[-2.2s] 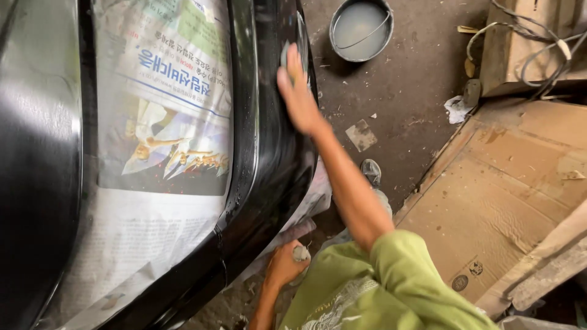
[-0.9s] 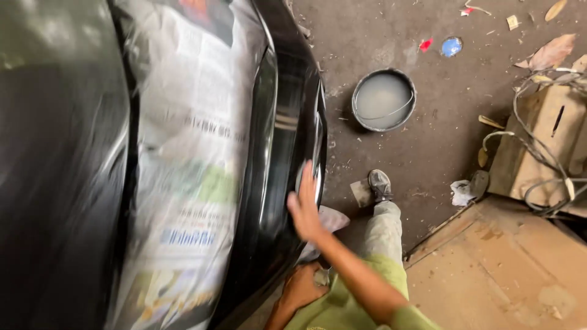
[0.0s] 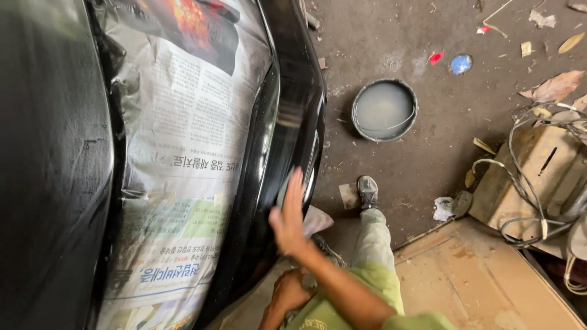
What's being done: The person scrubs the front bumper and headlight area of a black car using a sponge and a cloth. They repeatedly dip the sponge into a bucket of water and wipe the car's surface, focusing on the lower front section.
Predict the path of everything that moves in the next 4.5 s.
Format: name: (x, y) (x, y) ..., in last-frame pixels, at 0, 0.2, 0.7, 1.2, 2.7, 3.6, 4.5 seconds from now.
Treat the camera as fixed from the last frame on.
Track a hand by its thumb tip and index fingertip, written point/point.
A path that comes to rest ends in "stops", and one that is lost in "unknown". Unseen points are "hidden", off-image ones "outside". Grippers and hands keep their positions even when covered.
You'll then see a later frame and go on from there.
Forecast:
grey and yellow sanding sponge: (288, 188) (303, 134) (302, 144) (259, 254) (276, 164) (289, 76) (300, 58)
crumpled off-white cloth: (307, 282) (306, 280) (300, 283) (281, 303) hidden (361, 203) (364, 192)
left hand: (316, 287)/(309, 275) (314, 285)/(306, 270) (307, 289)/(301, 281) (285, 310)/(281, 298) (333, 245)/(324, 239) (372, 205)/(359, 202) (377, 195)/(360, 191)
right hand: (281, 193)/(302, 160) (293, 147)/(312, 119) (289, 157)/(311, 129) (249, 265)/(274, 228) (264, 170)/(281, 128) (282, 85)/(280, 44) (293, 64)/(298, 29)

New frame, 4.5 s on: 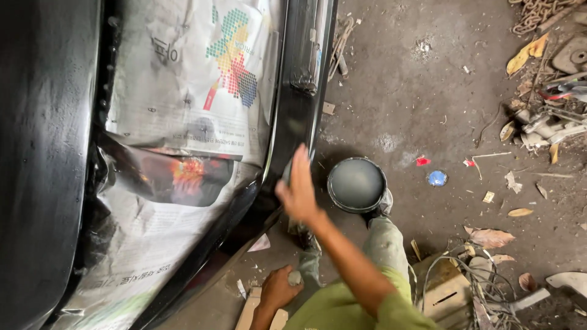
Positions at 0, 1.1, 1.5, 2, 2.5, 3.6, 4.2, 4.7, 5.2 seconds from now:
grey and yellow sanding sponge: (293, 170) (292, 169) (292, 191) (276, 222) (324, 125) (356, 190) outside (561, 101) (580, 71)
crumpled off-white cloth: (294, 278) (265, 290) (244, 294) (243, 302) (290, 278) (312, 231) (318, 219) (386, 161) (477, 25)
left hand: (302, 288)/(293, 273) (271, 301)/(267, 289) (247, 309)/(244, 295) (249, 309)/(247, 297) (297, 287)/(291, 276) (316, 232)/(313, 224) (329, 222)/(321, 213) (397, 151)/(383, 142) outside/(476, 20)
right hand: (284, 172)/(303, 143) (276, 182)/(299, 158) (269, 206)/(297, 187) (259, 229)/(289, 210) (318, 129)/(320, 112) (357, 191)/(356, 185) outside (569, 76)/(573, 68) (517, 17)/(476, 26)

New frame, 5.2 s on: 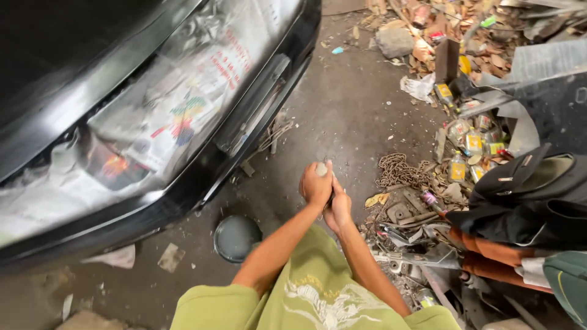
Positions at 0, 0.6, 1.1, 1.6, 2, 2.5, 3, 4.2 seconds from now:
grey and yellow sanding sponge: (365, 217) (356, 183) (339, 142) (293, 39) (275, 66) (225, 144) (295, 73) (215, 168)
crumpled off-white cloth: (320, 171) (239, 229) (220, 252) (247, 252) (249, 278) (235, 309) (250, 281) (241, 293)
left hand: (331, 160)/(322, 168) (239, 206)/(233, 210) (210, 234)/(210, 245) (233, 235)/(229, 245) (233, 261)/(232, 277) (221, 292)/(219, 308) (236, 266)/(237, 280) (225, 275)/(225, 292)
right hand: (334, 177)/(323, 170) (360, 184)/(357, 161) (339, 147)/(338, 143) (293, 38)/(298, 32) (272, 63)/(270, 61) (221, 144)/(230, 128) (291, 72)/(290, 71) (215, 168)/(214, 157)

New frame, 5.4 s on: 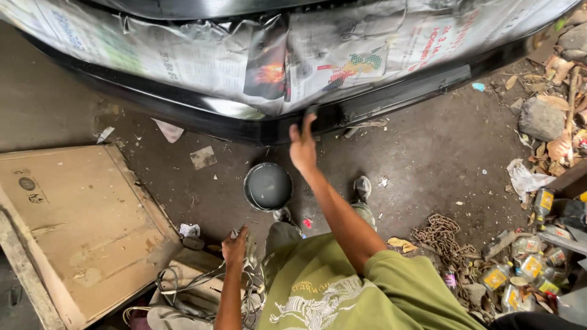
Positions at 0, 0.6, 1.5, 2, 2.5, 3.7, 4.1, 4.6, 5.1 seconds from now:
grey and yellow sanding sponge: (306, 119) (363, 197) (431, 273) hidden hidden (311, 140) (274, 146) (259, 144) (251, 143)
crumpled off-white cloth: (246, 248) (269, 311) (279, 303) hidden hidden (201, 160) (202, 158) (195, 163) (202, 156)
left hand: (246, 225)/(242, 229) (274, 284)/(268, 295) (303, 314)/(302, 315) unknown
right hand: (294, 126)/(311, 113) (369, 199)/(364, 194) (424, 292)/(422, 289) (410, 297)/(411, 297) outside (305, 145)/(311, 142) (270, 155)/(257, 144) (255, 152)/(240, 140) (253, 149)/(239, 139)

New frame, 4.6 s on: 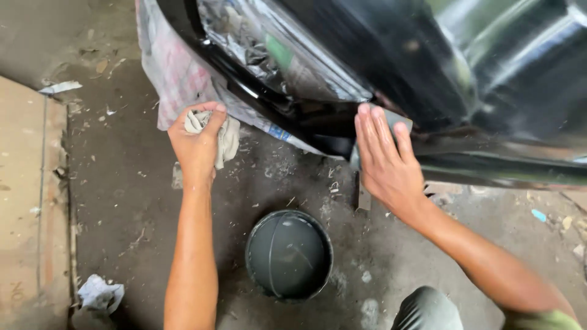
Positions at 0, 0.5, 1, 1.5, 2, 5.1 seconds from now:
grey and yellow sanding sponge: (383, 136) (350, 135) (334, 137) hidden hidden (270, 106)
crumpled off-white cloth: (214, 132) (233, 129) (246, 121) (240, 120) (245, 157) hidden
left hand: (224, 109)/(218, 107) (237, 108)/(232, 106) (252, 98)/(245, 98) (242, 95)/(237, 96) (253, 124)/(256, 126) (294, 119)/(275, 96)
right hand: (356, 154)/(345, 115) (341, 153)/(332, 118) (325, 151)/(318, 122) (324, 163)/(306, 141) (311, 156)/(293, 131) unknown

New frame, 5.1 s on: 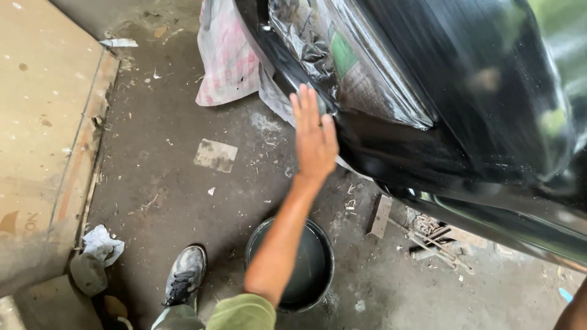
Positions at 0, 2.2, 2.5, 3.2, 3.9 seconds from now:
crumpled off-white cloth: hidden hidden (464, 132) (407, 105) (366, 74)
left hand: (334, 125)/(322, 97) (249, 20)/(244, 14) (269, 69)/(267, 70) (245, 49)/(243, 46) (276, 85)/(257, 72)

